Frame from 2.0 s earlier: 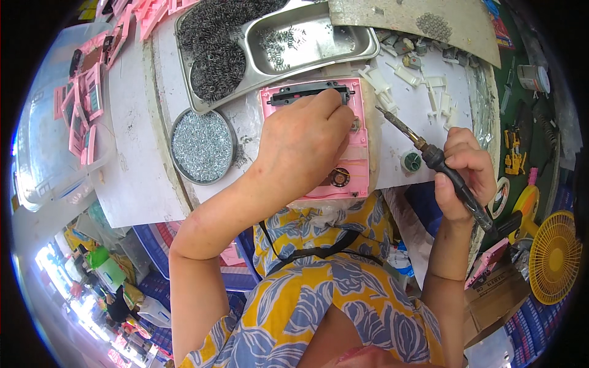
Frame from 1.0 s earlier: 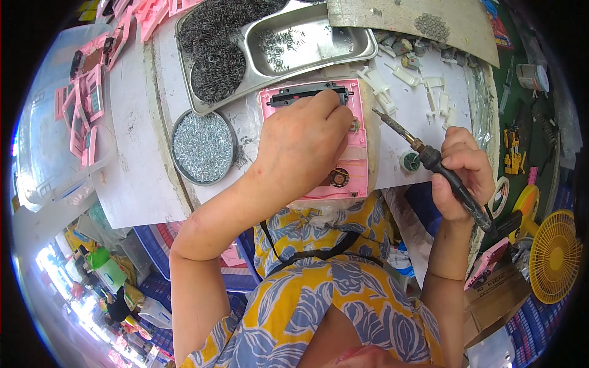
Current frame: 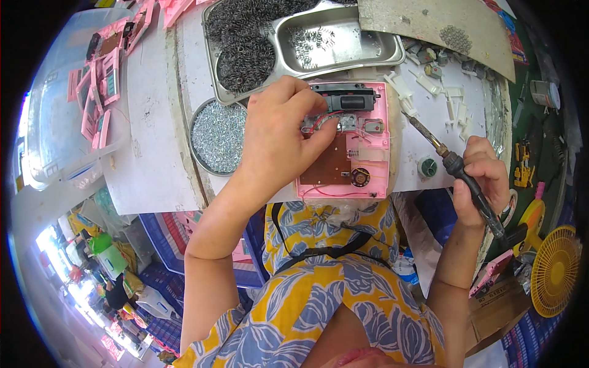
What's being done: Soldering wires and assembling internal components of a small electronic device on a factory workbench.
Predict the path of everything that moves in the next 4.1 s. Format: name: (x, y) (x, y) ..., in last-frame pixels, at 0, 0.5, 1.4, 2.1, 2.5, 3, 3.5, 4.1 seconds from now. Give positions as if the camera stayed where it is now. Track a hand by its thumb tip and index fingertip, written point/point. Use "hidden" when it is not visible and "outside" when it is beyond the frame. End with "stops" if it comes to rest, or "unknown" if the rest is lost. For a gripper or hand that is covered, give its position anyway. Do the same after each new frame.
black-handled soldering iron: (455, 166) (457, 164) (438, 177) (434, 174) (432, 173) (448, 163) (458, 162) (449, 167)
left hand: (326, 121)/(317, 109) (324, 119)/(322, 109) (369, 136)/(370, 131) (370, 136)/(371, 131) stops
right hand: (453, 183)/(468, 168) (455, 180)/(470, 166) (438, 190)/(450, 177) (433, 188)/(445, 175) (432, 184)/(443, 171) (456, 166)/(461, 156) (466, 169)/(472, 158) (453, 177)/(463, 163)

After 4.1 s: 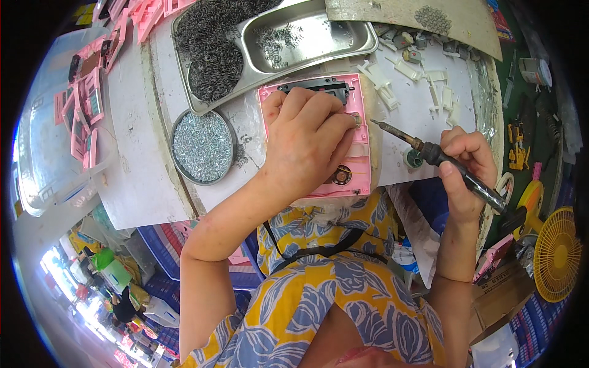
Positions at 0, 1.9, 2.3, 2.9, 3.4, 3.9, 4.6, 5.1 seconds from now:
black-handled soldering iron: (435, 156) (425, 174) (428, 170) (427, 170) (426, 169) (449, 175) (458, 189) (431, 204)
left hand: (347, 131)/(351, 123) (347, 133)/(349, 123) (346, 133)/(350, 124) (346, 133)/(352, 123) (346, 133)/(353, 121) (347, 179)/(353, 164) (353, 175)/(356, 166) (338, 173)/(346, 165)
right hand: (441, 167)/(450, 151) (421, 182)/(433, 175) (426, 178)/(440, 171) (425, 178)/(438, 172) (426, 177)/(438, 171) (446, 191)/(461, 180) (454, 203)/(471, 192) (432, 221)/(444, 206)

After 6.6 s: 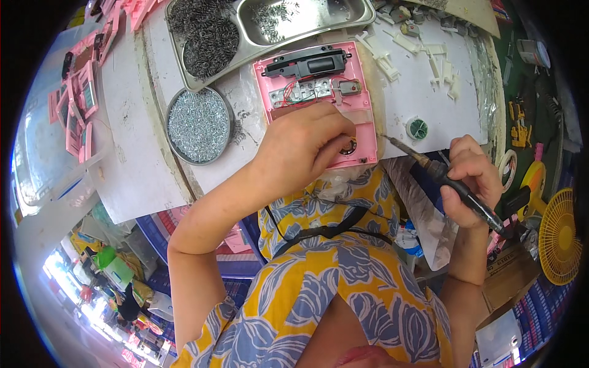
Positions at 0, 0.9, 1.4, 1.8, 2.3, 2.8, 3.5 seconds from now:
black-handled soldering iron: (439, 173) (413, 168) (427, 169) (438, 170) (424, 173) (416, 171) (438, 180)
left hand: (338, 136)/(345, 132) (339, 137)/(344, 127) (339, 139)/(344, 128) (336, 146)/(344, 136) (339, 147)/(342, 142) (344, 149)/(350, 144) (346, 152)/(351, 148)
right hand: (441, 190)/(452, 175) (418, 182)/(426, 168) (434, 186)/(443, 167) (444, 189)/(454, 169) (430, 188)/(439, 172) (421, 184)/(429, 169) (446, 193)/(457, 177)

